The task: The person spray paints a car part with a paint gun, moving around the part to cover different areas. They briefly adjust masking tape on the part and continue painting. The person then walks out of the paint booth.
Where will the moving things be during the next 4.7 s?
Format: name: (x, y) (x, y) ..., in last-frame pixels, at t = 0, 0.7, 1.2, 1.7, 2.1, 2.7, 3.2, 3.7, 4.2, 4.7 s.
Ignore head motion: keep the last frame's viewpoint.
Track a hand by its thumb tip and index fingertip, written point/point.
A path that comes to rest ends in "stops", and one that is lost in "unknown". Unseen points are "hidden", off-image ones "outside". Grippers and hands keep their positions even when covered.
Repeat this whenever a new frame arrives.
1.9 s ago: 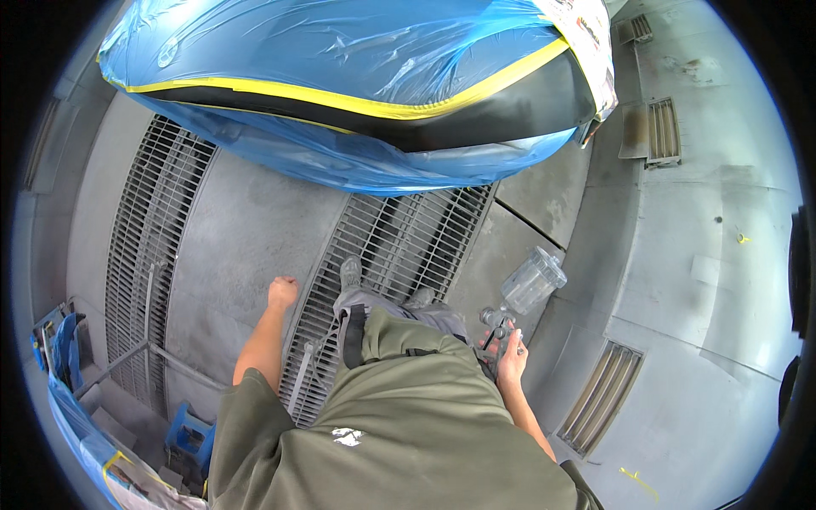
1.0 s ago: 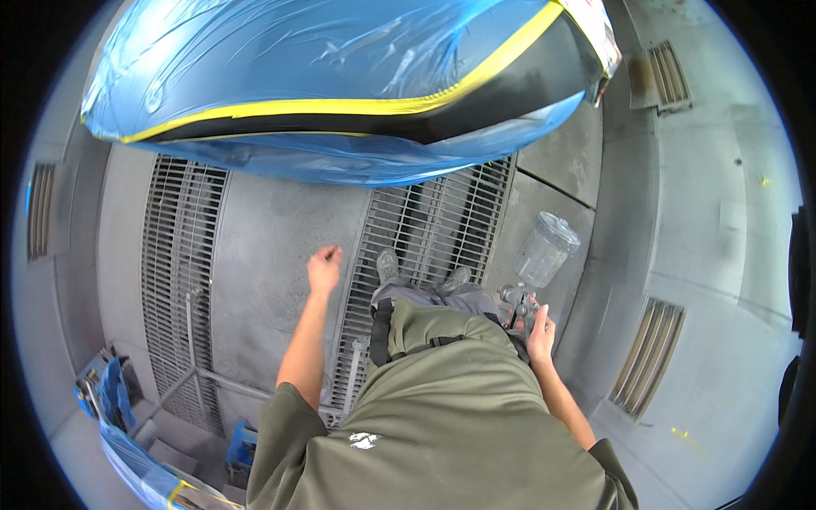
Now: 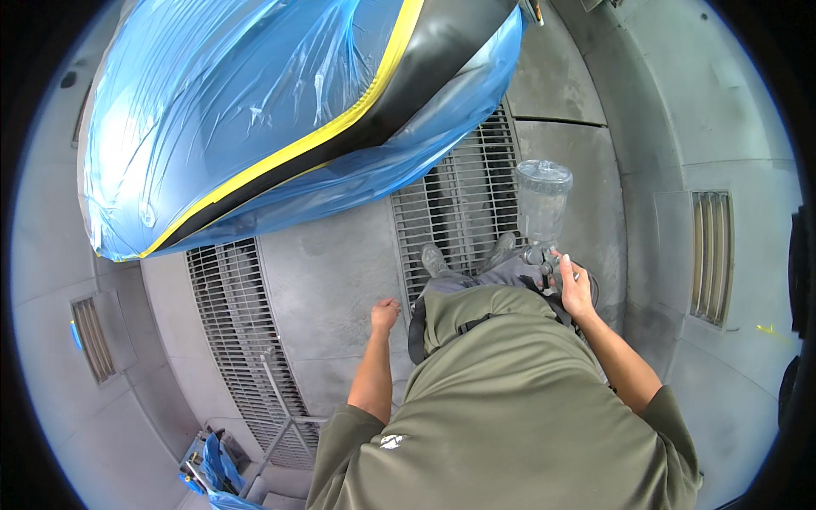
paint spray gun with clear cup: (542, 227) (548, 223) (591, 179) (605, 177) (604, 182) (599, 189) (600, 186) (598, 180) (597, 184) (592, 187)
left hand: (394, 300)/(396, 300) (392, 310)/(394, 309) (474, 311)/(470, 311) (495, 320)/(490, 323) (477, 330)/(468, 328) (475, 357)/(464, 361) (499, 336)/(487, 339) (480, 338)/(473, 337) (443, 315)/(441, 315) (388, 306)/(388, 304)
right hand: (563, 255)/(547, 255) (572, 249)/(555, 251) (606, 207)/(595, 205) (617, 198)/(607, 209) (614, 205)/(606, 217) (610, 207)/(599, 212) (610, 204)/(599, 209) (609, 202)/(597, 206) (605, 208)/(595, 214) (610, 213)/(592, 212)

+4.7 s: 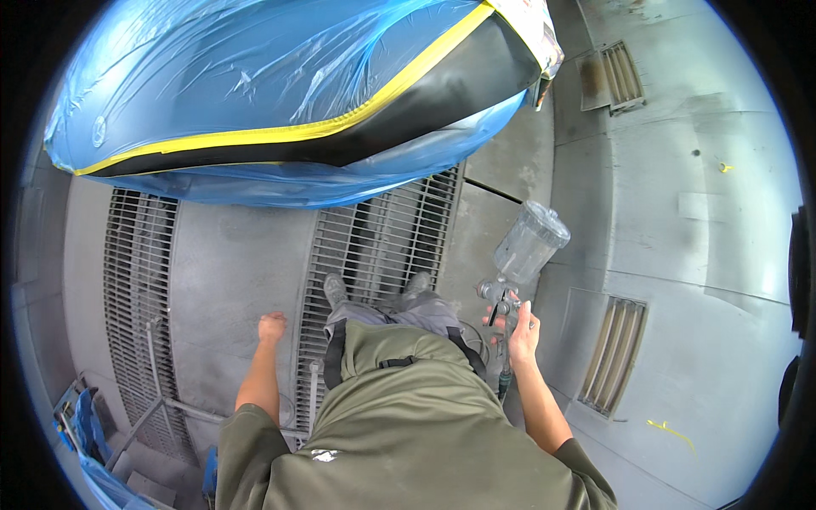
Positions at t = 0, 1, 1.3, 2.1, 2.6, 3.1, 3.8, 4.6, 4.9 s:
paint spray gun with clear cup: (518, 270) (393, 142) (484, 131) (355, 148) (484, 115) (494, 110) (523, 88) (543, 95) (520, 77)
left hand: (283, 317)/(283, 315) (290, 349)/(290, 347) (300, 342)/(300, 340) (279, 339)/(281, 335) (294, 330)/(295, 327) (296, 328)/(297, 325) (294, 324)/(295, 321) stops
right hand: (527, 299)/(509, 292) (417, 177)/(406, 170) (506, 168)/(484, 162) (382, 167)/(376, 169) (514, 152)/(484, 154) (535, 140)/(495, 141) (565, 120)/(517, 121) (581, 119)/(540, 125) (558, 88)/(524, 102)

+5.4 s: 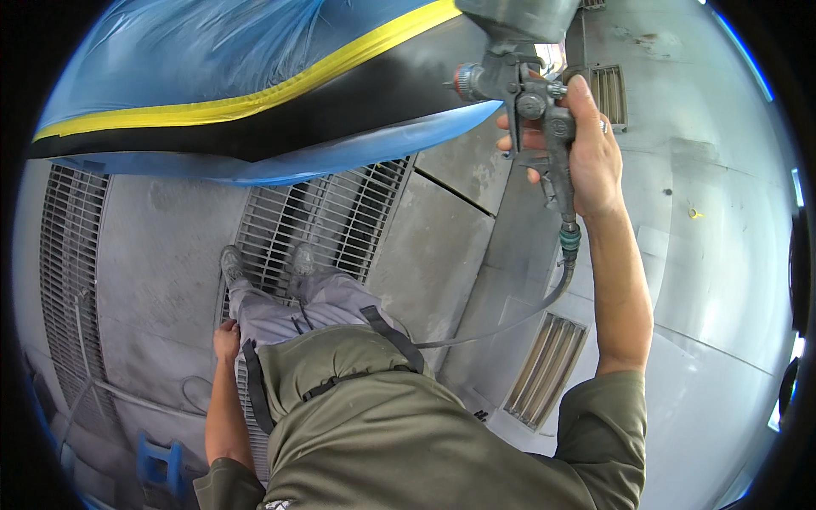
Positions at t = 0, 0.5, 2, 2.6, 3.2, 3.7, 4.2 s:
paint spray gun with clear cup: (523, 70) (544, 73) (504, 110) (434, 130) (394, 127) (523, 85) (434, 104)
left hand: (234, 324)/(233, 321) (239, 325)/(238, 321) (236, 322)/(236, 319) (222, 323)/(222, 319) (204, 321)/(205, 318) (210, 319)/(210, 315) (208, 316)/(209, 312)
right hand: (579, 76)/(520, 81) (602, 80)/(543, 83) (573, 145)/(511, 134) (513, 171)/(455, 160) (460, 168)/(419, 169) (579, 119)/(510, 122) (504, 144)/(444, 152)

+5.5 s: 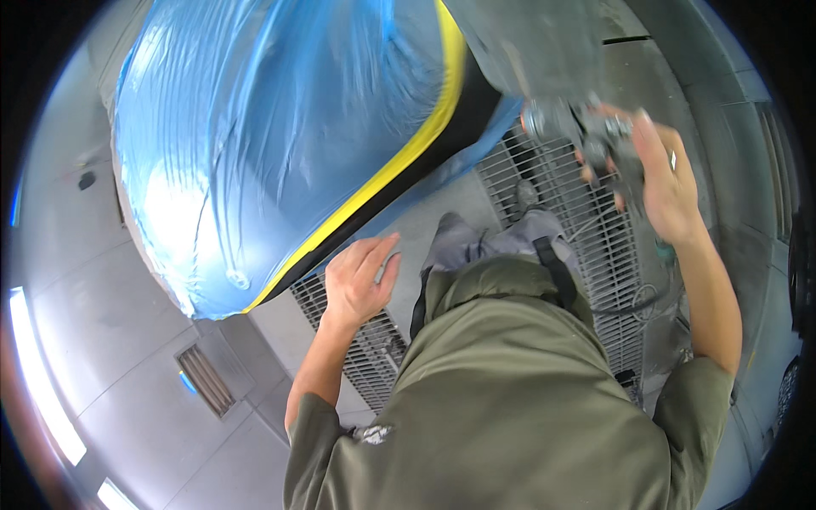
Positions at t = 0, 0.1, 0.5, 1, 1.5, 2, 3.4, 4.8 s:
paint spray gun with clear cup: (561, 89) (552, 156) (556, 259) (531, 312) (534, 301) (558, 278) (554, 260) (491, 264)
strip of yellow masking tape: hidden hidden (368, 199) (379, 179) (379, 170) (328, 109) (326, 77) outside
left hand: (395, 257)/(396, 238) (377, 267)/(377, 253) (314, 264)/(311, 258) (309, 243)/(320, 240) (301, 232)/(312, 230) (204, 105)/(208, 102) (199, 129)/(201, 124) (181, 121)/(194, 127)
right hand: (643, 116)/(598, 114) (626, 176)/(582, 165) (566, 315)/(544, 284) (525, 364)/(515, 328) (534, 354)/(520, 320) (566, 327)/(540, 299) (563, 302)/(541, 286) (494, 294)/(484, 284)

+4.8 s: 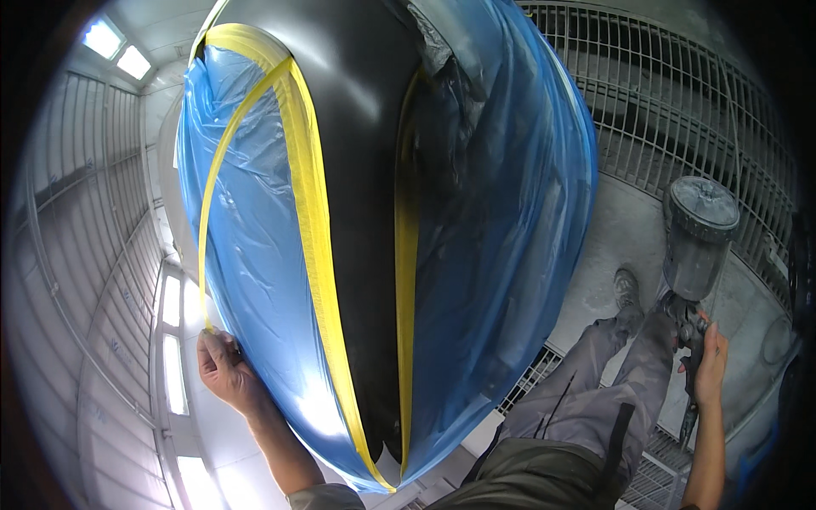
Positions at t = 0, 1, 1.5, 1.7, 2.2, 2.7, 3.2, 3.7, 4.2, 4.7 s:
paint spray gun with clear cup: (691, 280) (695, 269) (706, 260) (700, 256) (691, 276) (701, 293) (713, 306) hidden outside (671, 299)
strip of yellow masking tape: (214, 172) (263, 238) (363, 376) (369, 386) (375, 340) (387, 320) (400, 327) (390, 222) stops
left hand: (202, 336)/(220, 336) (227, 357)/(234, 350) (266, 440)/(267, 440) (323, 473)/(320, 472) (364, 480)/(370, 478) (404, 466)/(409, 461) (401, 473)/(415, 466) (488, 482)/(474, 467) unknown
right hand: (714, 323)/(696, 314) (722, 320)/(703, 312) (740, 313)/(715, 302) (736, 308)/(707, 296) (721, 321)/(697, 308) (727, 337)/(701, 318) (737, 351)/(704, 325) unknown

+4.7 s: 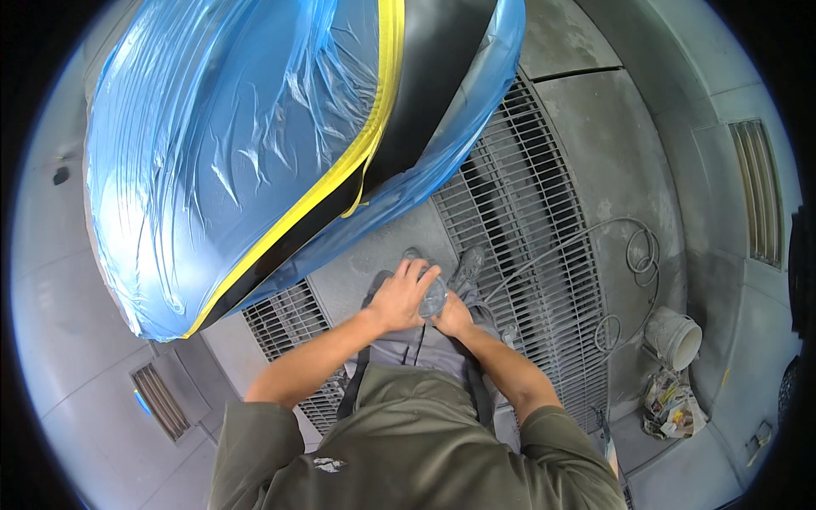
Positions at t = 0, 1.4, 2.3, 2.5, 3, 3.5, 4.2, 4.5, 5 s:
paint spray gun with clear cup: (431, 297) (400, 336) stops
strip of yellow masking tape: (365, 172) (365, 172) (341, 184) (347, 187) (337, 192) (328, 196) (323, 202) (313, 211) (286, 227)
left hand: (422, 316)/(438, 267) (366, 246)/(321, 220) (281, 268)/(293, 259) (287, 275)/(305, 264) (280, 274)/(292, 266) (260, 267)/(272, 260) (258, 266)/(270, 259) (250, 267)/(263, 259) (258, 280)/(257, 261)
right hand: (430, 313)/(437, 285) (440, 267)/(428, 254) (460, 116)/(411, 98) (449, 121)/(405, 106) (442, 126)/(405, 114) (443, 150)/(409, 134) (420, 159)/(397, 145) (404, 178)/(384, 167) (334, 226)/(309, 207)

